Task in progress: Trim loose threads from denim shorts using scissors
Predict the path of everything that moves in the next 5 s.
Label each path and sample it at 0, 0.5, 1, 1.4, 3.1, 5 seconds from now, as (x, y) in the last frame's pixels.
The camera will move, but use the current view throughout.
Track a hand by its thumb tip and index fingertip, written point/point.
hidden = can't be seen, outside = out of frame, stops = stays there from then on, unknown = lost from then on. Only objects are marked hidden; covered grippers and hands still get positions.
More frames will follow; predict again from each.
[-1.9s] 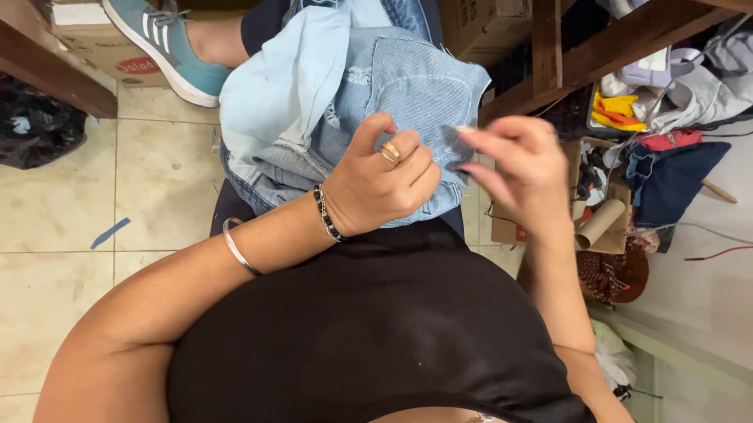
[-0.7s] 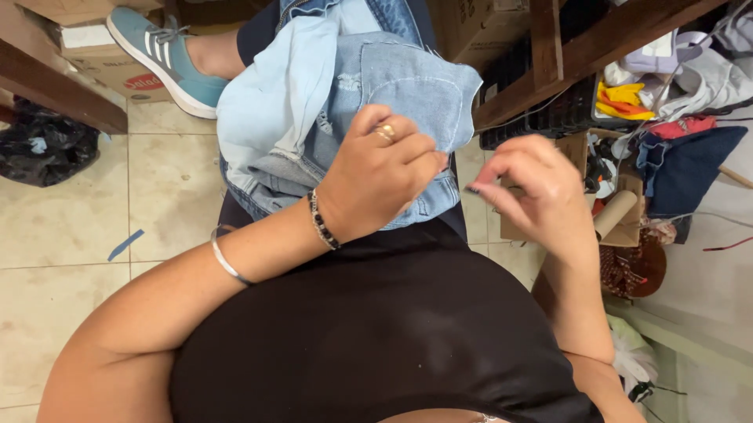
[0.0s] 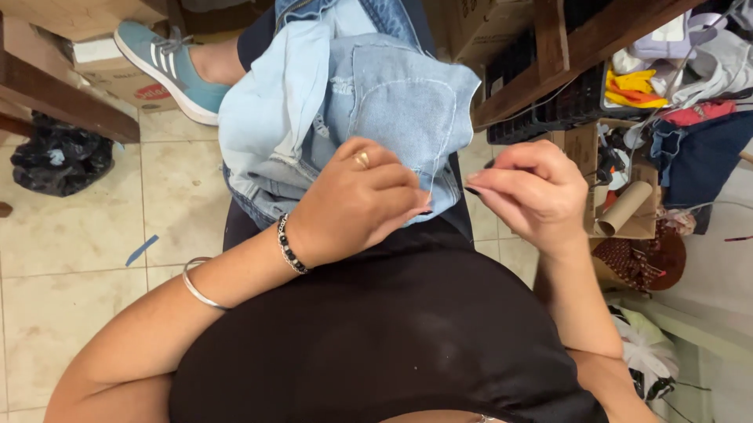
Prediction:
left hand: (428, 203)/(417, 204) (427, 217)/(405, 221) (395, 250)/(387, 246) (404, 274)/(404, 261) (414, 216)/(401, 215) (372, 188)/(370, 193)
right hand: (473, 180)/(474, 177) (442, 191)/(441, 188) (506, 308)/(472, 277) (437, 184)/(436, 180) (701, 32)/(723, 23) outside

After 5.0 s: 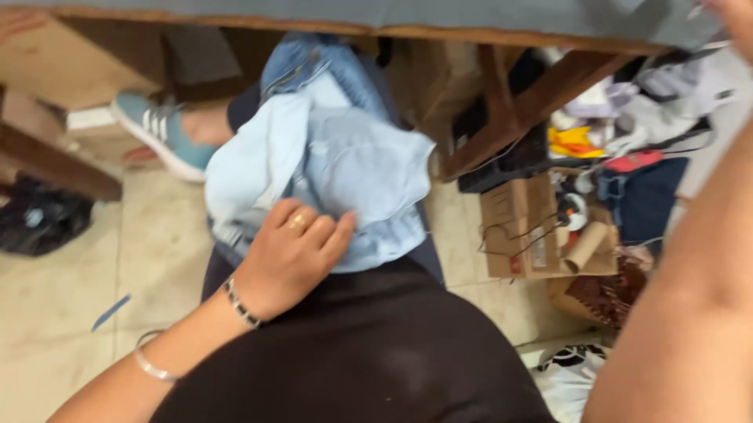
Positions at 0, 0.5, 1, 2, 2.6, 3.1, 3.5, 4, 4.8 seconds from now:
left hand: (348, 218)/(346, 223) (385, 240)/(377, 244) (420, 255)/(408, 252) (415, 175)/(408, 189) (390, 186)/(388, 204) (381, 211)/(387, 212) (378, 201)/(378, 212) (376, 213)/(370, 214) (394, 220)/(396, 222)
right hand: outside (605, 8)/(606, 12) (416, 240)/(405, 231) (443, 221)/(452, 217) (445, 215)/(454, 215) (419, 182)/(425, 176) (414, 180)/(415, 169) (399, 219)/(400, 215) (399, 214)/(410, 209)

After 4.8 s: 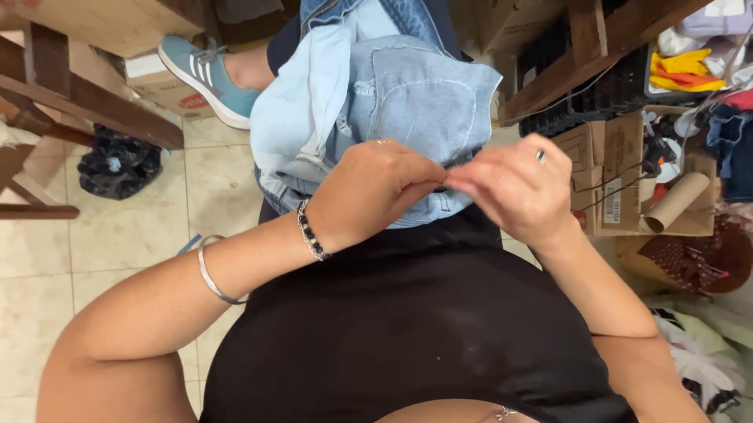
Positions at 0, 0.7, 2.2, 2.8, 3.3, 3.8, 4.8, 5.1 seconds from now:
left hand: (442, 183)/(445, 184) (430, 164)/(421, 169) (409, 160)/(405, 165) (410, 169)/(408, 174) (438, 173)/(441, 175) (432, 165)/(434, 171) (440, 170)/(442, 175) (434, 171)/(429, 176)
right hand: (448, 176)/(461, 170) (445, 174)/(456, 190) (466, 175)/(473, 173) (463, 194)/(469, 197) (465, 157)/(468, 147) (438, 170)/(443, 164) (451, 175)/(449, 174) (448, 179)/(453, 178)

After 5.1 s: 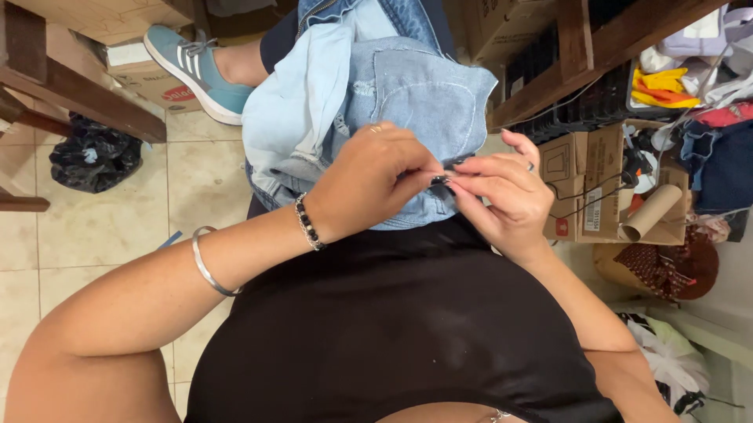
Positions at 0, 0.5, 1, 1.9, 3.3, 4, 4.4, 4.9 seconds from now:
metal scissors: hidden hidden hidden hidden (499, 215) outside outside (498, 190)
left hand: (435, 173)/(430, 179) (402, 162)/(396, 168) (416, 193)/(404, 204) (425, 206)/(421, 221) (421, 212)/(419, 221) (336, 168)/(321, 160) (359, 172)/(361, 190) (367, 135)/(375, 146)
right hand: (448, 182)/(453, 181) (459, 176)/(469, 172) (451, 199)/(458, 196) outside (546, 260)/(547, 261) outside (734, 40)/(692, 66) (525, 221)/(546, 220)

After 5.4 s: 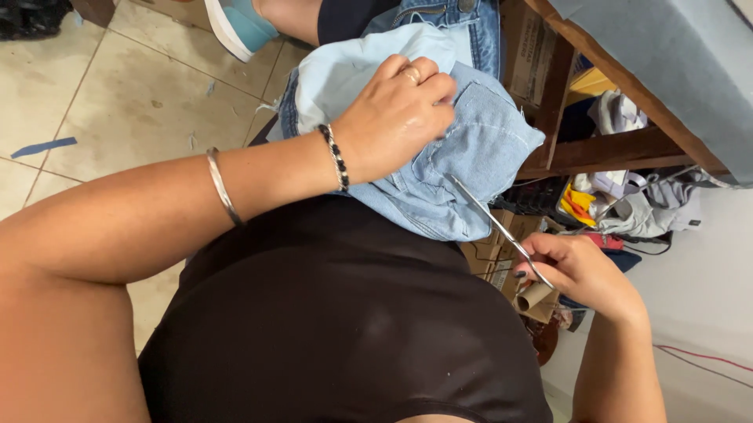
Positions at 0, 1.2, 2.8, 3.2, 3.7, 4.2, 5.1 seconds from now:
light blue denim shorts: (409, 118) (414, 120) (412, 123) (424, 120) (446, 122) (417, 124) (406, 127)
metal scissors: (504, 231) (506, 215) (607, 190) (527, 204) (506, 233) (514, 227) (539, 183)
left hand: (433, 133)/(431, 125) (442, 114)/(447, 119) unknown
right hand: (520, 267)/(526, 270) (508, 254)/(523, 258) (574, 224)/(570, 226) (506, 231)/(515, 231) (518, 287)/(535, 272) (556, 265)/(588, 253) (561, 197)/(622, 206)

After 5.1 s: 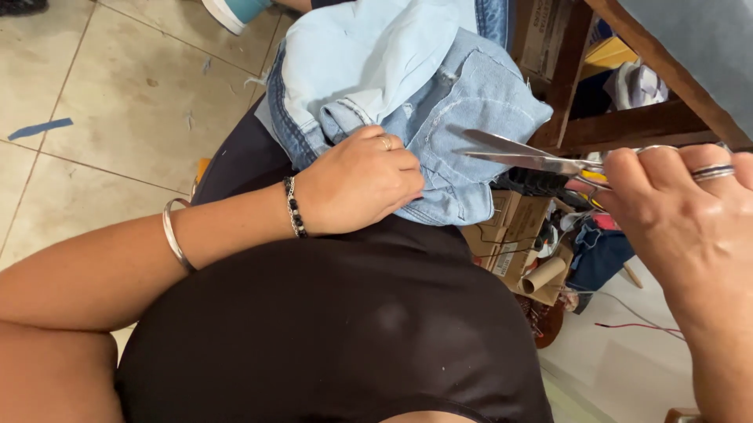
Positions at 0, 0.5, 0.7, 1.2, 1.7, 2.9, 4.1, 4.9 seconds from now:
metal scissors: (546, 163) (531, 165) (520, 166) (544, 161) (511, 145) (535, 156) (513, 135) (497, 137)
left hand: (424, 190)/(397, 194) (420, 186)/(395, 193) (417, 186)/(394, 196) (419, 178)/(395, 189) (413, 183)/(389, 193) (424, 124)/(414, 130) (407, 142)/(409, 144) (405, 145)/(406, 146)
right hand: (570, 178)/(637, 188) (566, 149)/(618, 166) (537, 167)/(598, 167) (542, 171)/(616, 168) (565, 119)/(601, 152) (551, 180)/(598, 176) (521, 155)/(584, 161) (494, 162)/(551, 165)

